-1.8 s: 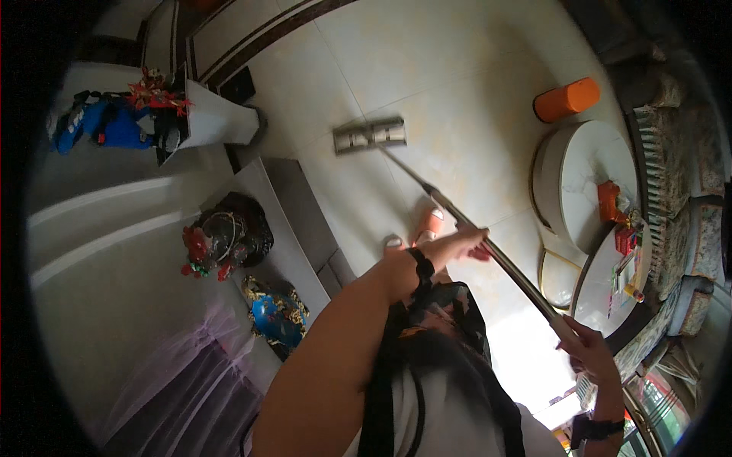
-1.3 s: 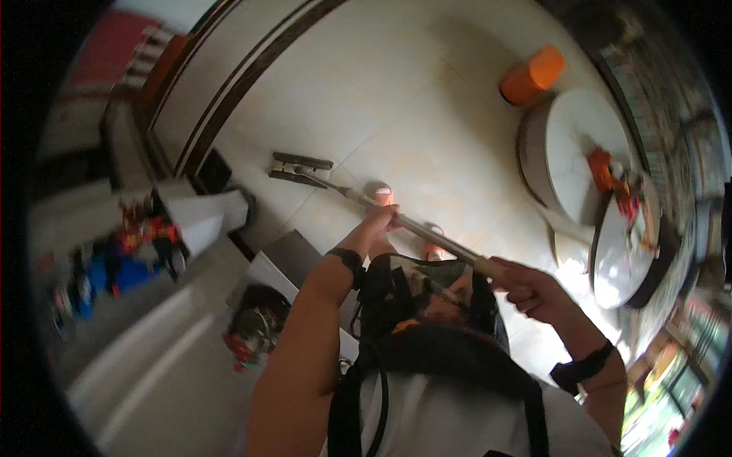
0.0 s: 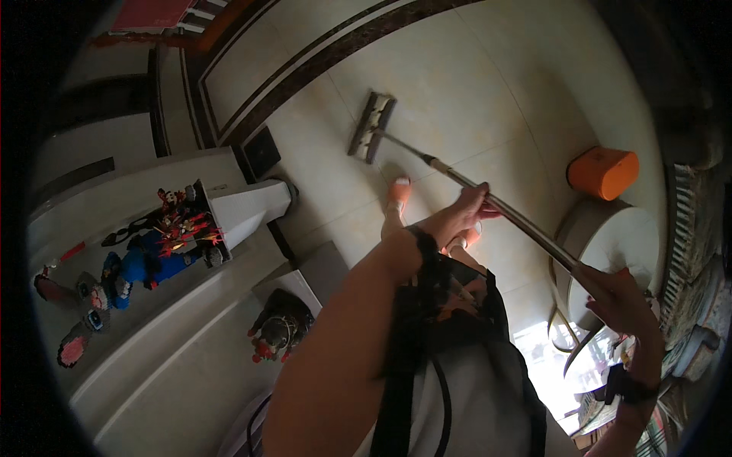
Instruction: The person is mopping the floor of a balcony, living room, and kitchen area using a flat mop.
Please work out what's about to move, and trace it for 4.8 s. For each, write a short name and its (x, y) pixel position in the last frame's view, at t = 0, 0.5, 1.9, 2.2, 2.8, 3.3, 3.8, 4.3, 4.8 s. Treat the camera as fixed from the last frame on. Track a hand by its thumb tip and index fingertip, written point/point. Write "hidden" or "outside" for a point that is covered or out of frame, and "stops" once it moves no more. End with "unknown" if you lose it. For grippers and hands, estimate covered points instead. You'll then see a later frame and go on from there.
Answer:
flat mop with metal handle: (438, 166) (347, 87) outside hidden hidden hidden hidden hidden hidden
left hand: (489, 187)/(492, 196) (380, 122)/(377, 127) (626, 46)/(621, 48) outside unknown
right hand: (596, 299)/(587, 266) (465, 160)/(450, 156) (635, 47)/(634, 54) unknown

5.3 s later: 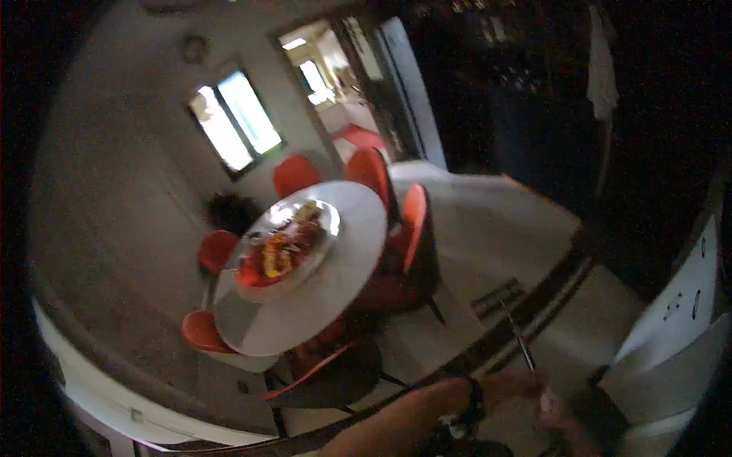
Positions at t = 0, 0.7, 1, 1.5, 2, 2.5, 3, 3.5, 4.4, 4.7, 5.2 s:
flat mop with metal handle: (516, 330) (509, 233) (488, 196) (449, 167) (416, 145) (385, 138) (365, 129) (360, 132) (349, 141) (346, 135) (363, 134)
left hand: (537, 377)/(542, 378) (552, 267)/(553, 270) (521, 219)/(521, 222) (489, 185)/(488, 186) (445, 163)/(443, 163) (410, 148)/(407, 148) (383, 135)/(380, 139) (379, 137)/(377, 141) (360, 145)/(360, 150) (353, 144)/(350, 147) (371, 141)/(371, 144)
right hand: (539, 398)/(546, 383) (567, 265)/(565, 258) (532, 217)/(529, 213) (490, 163)/(491, 167) (442, 130)/(442, 133) (408, 124)/(409, 128) (383, 125)/(383, 127) (375, 118)/(375, 122) (355, 117)/(359, 121) (350, 129)/(354, 134) (355, 114)/(361, 118)

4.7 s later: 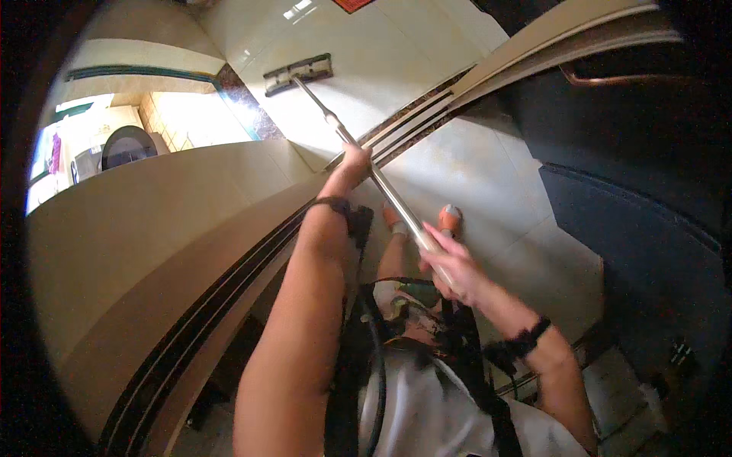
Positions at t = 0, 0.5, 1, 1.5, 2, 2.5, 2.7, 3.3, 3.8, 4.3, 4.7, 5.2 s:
flat mop with metal handle: (335, 123) (452, 180) (470, 120) (452, 63) (383, 55) (280, 29) (252, 14) outside outside hidden hidden hidden
left hand: (371, 148)/(353, 147) (481, 223)/(471, 221) (497, 179)/(484, 174) (489, 111)/(476, 110) (448, 80)/(446, 91) (345, 37)/(344, 45) (312, 17)/(313, 24) outside outside outside (172, 36)/(178, 44) (152, 50)/(151, 62)
right hand: (428, 257)/(428, 228) (527, 380)/(534, 353) (537, 310)/(540, 293) (521, 228)/(534, 197) (581, 149)/(547, 102) (372, 6)/(384, 14) outside outside unknown

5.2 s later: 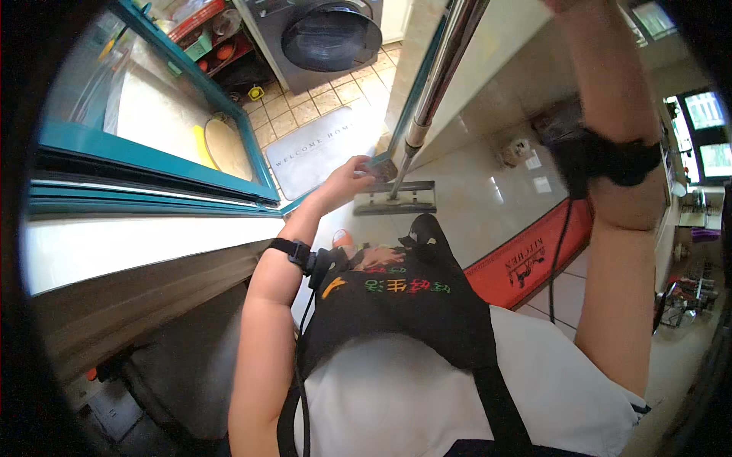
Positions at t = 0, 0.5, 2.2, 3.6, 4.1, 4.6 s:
flat mop with metal handle: (416, 134) (290, 4) outside outside outside outside
left hand: (375, 179)/(370, 161) (317, 43)/(311, 46) outside outside outside outside

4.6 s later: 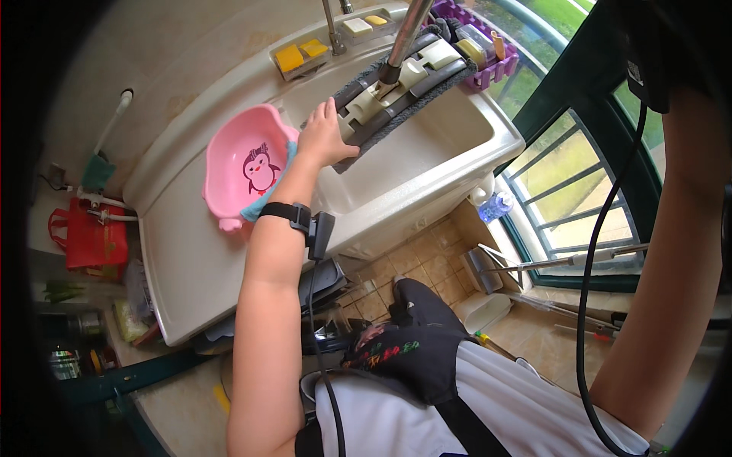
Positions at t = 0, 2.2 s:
flat mop with metal handle: (390, 75) (502, 417)
gray mop pad: (395, 121) (389, 194)
left hand: (355, 150)/(328, 98) (434, 325)/(446, 284)

